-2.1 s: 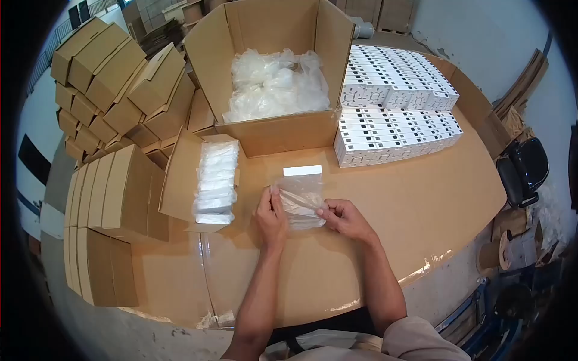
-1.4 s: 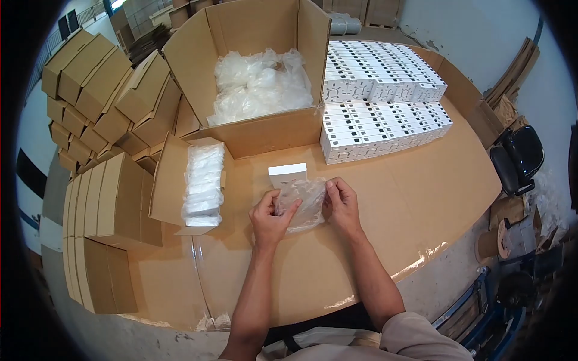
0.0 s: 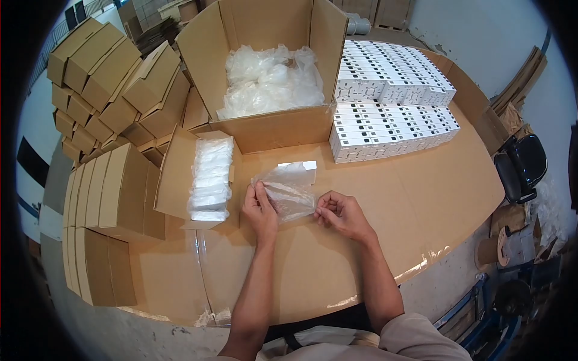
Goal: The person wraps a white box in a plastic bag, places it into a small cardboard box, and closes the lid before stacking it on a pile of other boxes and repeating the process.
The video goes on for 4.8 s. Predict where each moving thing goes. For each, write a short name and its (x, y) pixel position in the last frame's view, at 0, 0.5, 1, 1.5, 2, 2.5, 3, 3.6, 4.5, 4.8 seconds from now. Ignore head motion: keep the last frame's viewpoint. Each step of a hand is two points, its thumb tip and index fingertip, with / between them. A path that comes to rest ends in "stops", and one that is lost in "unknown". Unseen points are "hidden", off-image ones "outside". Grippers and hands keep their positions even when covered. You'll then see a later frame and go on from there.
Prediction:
clear plastic bag: (289, 194) (301, 198) (311, 199) (314, 199) (307, 208) (303, 209) (306, 205) (308, 211) stops
left hand: (258, 182)/(268, 187) (270, 186)/(278, 191) (304, 203)/(301, 186) (293, 211)/(292, 186) (290, 193)/(290, 194) (279, 187)/(284, 196) (306, 199)/(297, 187) (308, 204)/(300, 192) stops
right hand: (318, 210)/(319, 209) (328, 197)/(333, 196) (336, 182)/(334, 192) (340, 179)/(337, 188) (327, 185)/(326, 193) (322, 185)/(322, 198) (324, 185)/(325, 187) (319, 192)/(321, 184) stops

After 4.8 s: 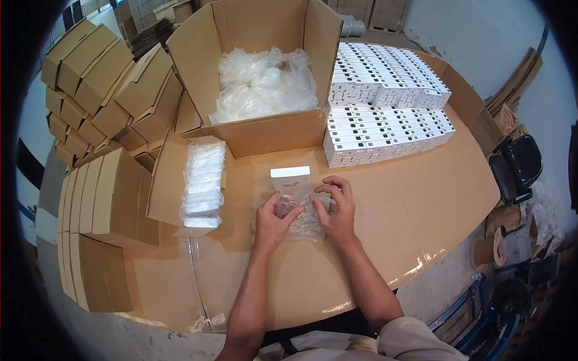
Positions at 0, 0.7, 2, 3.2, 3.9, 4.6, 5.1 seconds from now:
clear plastic bag: (303, 217) (301, 217) (298, 216) (301, 208) (295, 206) stops
small white box with red logo: (291, 179) (291, 179) (291, 179) (291, 179) (291, 179) (299, 170) (318, 153)
left hand: (301, 210)/(293, 198) (299, 208)/(291, 199) (308, 220)/(297, 205) (307, 223)/(298, 205) (298, 222)/(289, 206) stops
right hand: (313, 199)/(319, 191) (315, 203)/(317, 198) (306, 205)/(304, 201) (307, 193)/(321, 198) (325, 173)/(323, 160) (314, 175)/(318, 161) (333, 166)/(340, 164)

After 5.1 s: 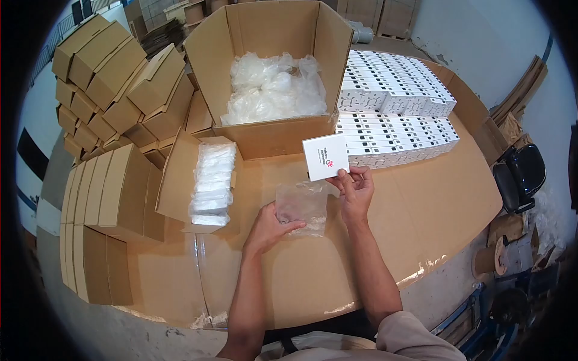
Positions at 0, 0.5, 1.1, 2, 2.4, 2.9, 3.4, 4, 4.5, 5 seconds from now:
small white box with red logo: (326, 157) (310, 170) (312, 179) (309, 192) (307, 197) (303, 197) (299, 199) (298, 206) stops
left hand: (306, 225)/(297, 210) (304, 226)/(296, 207) (304, 225)/(296, 207) (305, 225)/(297, 207) (305, 224)/(299, 206) (299, 209)/(292, 199) (295, 204)/(290, 193) (294, 202)/(291, 193) (287, 196)/(284, 191) (285, 195)/(281, 190)
right hand: (340, 170)/(347, 169) (331, 177)/(339, 175) (333, 178)/(339, 173) (328, 184)/(333, 180) (325, 187)/(330, 184) (317, 192)/(319, 180) (309, 200)/(309, 179) (312, 198)/(312, 194) (311, 197)/(311, 195) (310, 195)/(313, 182)

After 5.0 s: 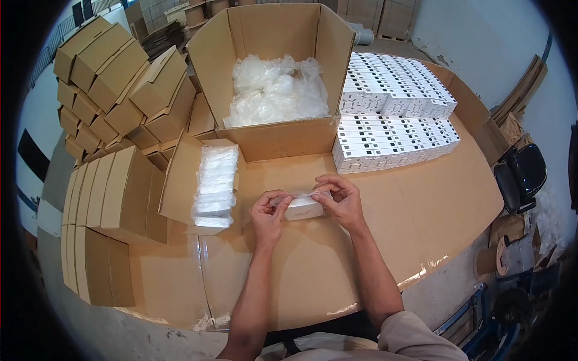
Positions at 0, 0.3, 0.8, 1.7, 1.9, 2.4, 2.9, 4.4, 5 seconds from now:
clear plastic bag: (303, 205) (302, 205) (301, 205) (300, 205) (300, 205) (300, 206) (303, 201) (295, 198) (227, 191)
small white box with red logo: (303, 208) (302, 207) (301, 207) (300, 208) (302, 208) (302, 207) (304, 202) (297, 197) (228, 190)
left hand: (287, 197)/(284, 192) (288, 197)/(284, 192) (288, 196)/(284, 194) (286, 196)/(282, 193) (286, 195)/(284, 194) (286, 195)/(281, 191) (294, 204)/(297, 199) (294, 226)/(267, 199) (279, 290)/(268, 269)
right hand: (313, 197)/(315, 184) (308, 206)/(305, 195) (310, 199)/(317, 201) (311, 216)/(302, 205) (312, 211)/(303, 198) (309, 209)/(308, 199) (312, 203)/(311, 197) (312, 199)/(311, 185) (253, 202)/(251, 183)

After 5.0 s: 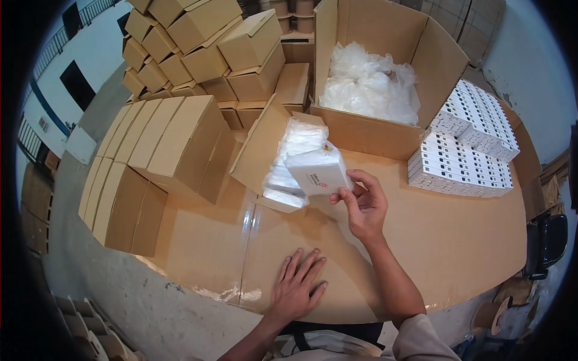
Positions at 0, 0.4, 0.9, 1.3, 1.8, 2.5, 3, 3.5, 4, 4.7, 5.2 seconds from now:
clear plastic bag: (317, 171) (297, 176) (287, 179) (281, 178) (280, 183) hidden hidden hidden hidden hidden hidden
small white box with red logo: (319, 171) (299, 176) (289, 179) (282, 179) (280, 184) hidden hidden hidden hidden hidden hidden
small cardboard box with hinged lid: (288, 162) (288, 162) (288, 162) (288, 162) (288, 162) (292, 163) (290, 163) (293, 162) (298, 174) (355, 221) (369, 214)
left hand: (326, 283)/(324, 260) (322, 281)/(322, 261) (323, 279)/(322, 261) (322, 279)/(321, 261) (322, 278)/(322, 261) (322, 282)/(323, 263) (319, 270)/(298, 240) (311, 193)/(258, 185) (302, 201)/(258, 189) (309, 234)/(301, 201) (331, 229)/(320, 185)
right hand: (341, 190)/(347, 172) (324, 192)/(322, 176) (319, 194)/(309, 176) (312, 199)/(286, 177) (305, 198)/(285, 182) (299, 232)/(281, 191) (312, 229)/(308, 183) (361, 249)/(371, 218) (361, 250)/(370, 219) (372, 245)/(401, 208) (376, 232)/(411, 215)

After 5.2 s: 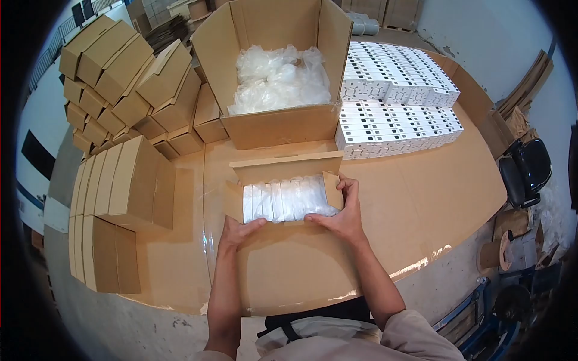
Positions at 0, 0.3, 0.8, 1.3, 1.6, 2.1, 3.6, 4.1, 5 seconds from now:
left hand: (265, 222)/(247, 186) (268, 219)/(231, 181) (269, 222)/(250, 193) (273, 220)/(252, 182) (272, 224)/(253, 189) (263, 220)/(254, 203) (293, 224)/(279, 220) (293, 222)/(281, 220) (278, 223)/(265, 220)
right hand: (307, 213)/(339, 188) (311, 203)/(339, 191) (313, 205)/(332, 196) (310, 218)/(312, 211) (306, 228)/(306, 220) (320, 219)/(327, 211) (305, 225)/(307, 219) (305, 221)/(309, 216) (336, 212)/(337, 206)

